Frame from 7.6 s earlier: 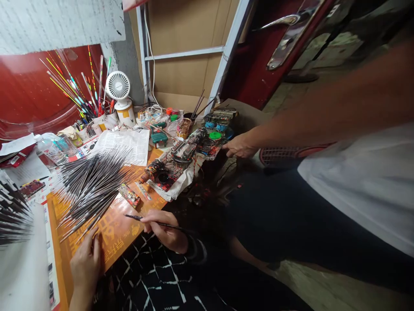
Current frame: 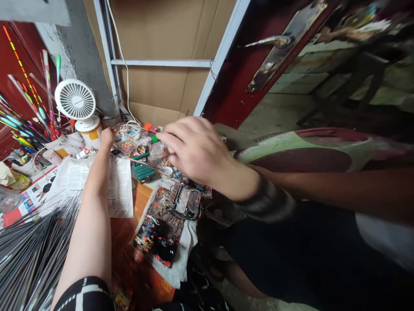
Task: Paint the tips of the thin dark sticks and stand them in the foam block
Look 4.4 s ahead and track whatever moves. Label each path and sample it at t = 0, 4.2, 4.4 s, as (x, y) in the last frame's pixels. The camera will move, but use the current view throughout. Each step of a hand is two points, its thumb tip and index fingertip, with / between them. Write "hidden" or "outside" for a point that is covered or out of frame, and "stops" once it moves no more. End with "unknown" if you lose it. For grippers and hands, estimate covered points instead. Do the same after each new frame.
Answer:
thin dark paintbrush: (146, 164) outside outside
right hand: (170, 151)/(159, 143) (270, 274)/(234, 231) (278, 275)/(240, 235)

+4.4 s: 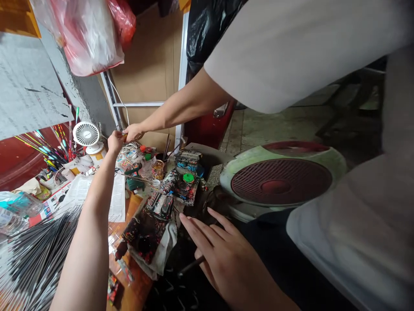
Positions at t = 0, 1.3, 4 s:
thin dark paintbrush: (191, 265) (206, 293) outside
orange and white charger plug: (124, 137) (314, 279) (314, 279)
left hand: (125, 138)/(122, 135) (143, 143)/(149, 130) unknown
right hand: (204, 245)/(178, 217) (210, 268)/(181, 237) outside

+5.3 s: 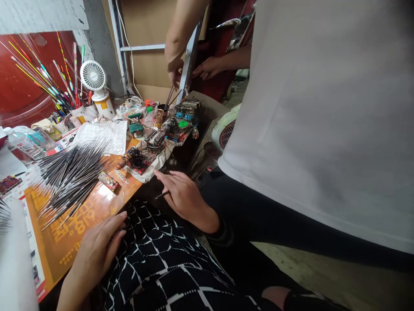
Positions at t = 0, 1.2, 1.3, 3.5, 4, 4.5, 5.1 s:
thin dark paintbrush: (162, 195) (160, 195) (160, 195) (157, 208) hidden hidden (134, 198)
left hand: (118, 232)/(125, 214) (89, 226)/(85, 216) (88, 227)/(84, 216) unknown

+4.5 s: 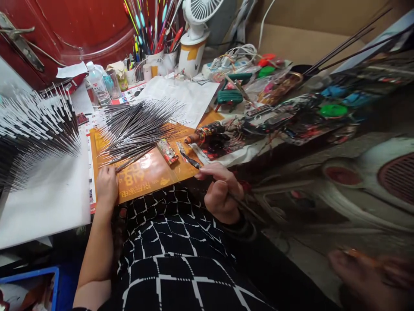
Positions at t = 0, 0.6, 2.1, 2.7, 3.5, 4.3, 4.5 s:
thin dark paintbrush: hidden (206, 176) (184, 139) (192, 138) (188, 153) (188, 154) (200, 166)
thin dark stick: (131, 160) (139, 159) (137, 154) (141, 150) (144, 151) stops
left hand: (114, 173)/(117, 169) (121, 171)/(123, 167) (123, 164)/(122, 157) (125, 163)/(123, 157) (123, 166)/(124, 162) (126, 168)/(127, 164) (127, 168)/(128, 165)

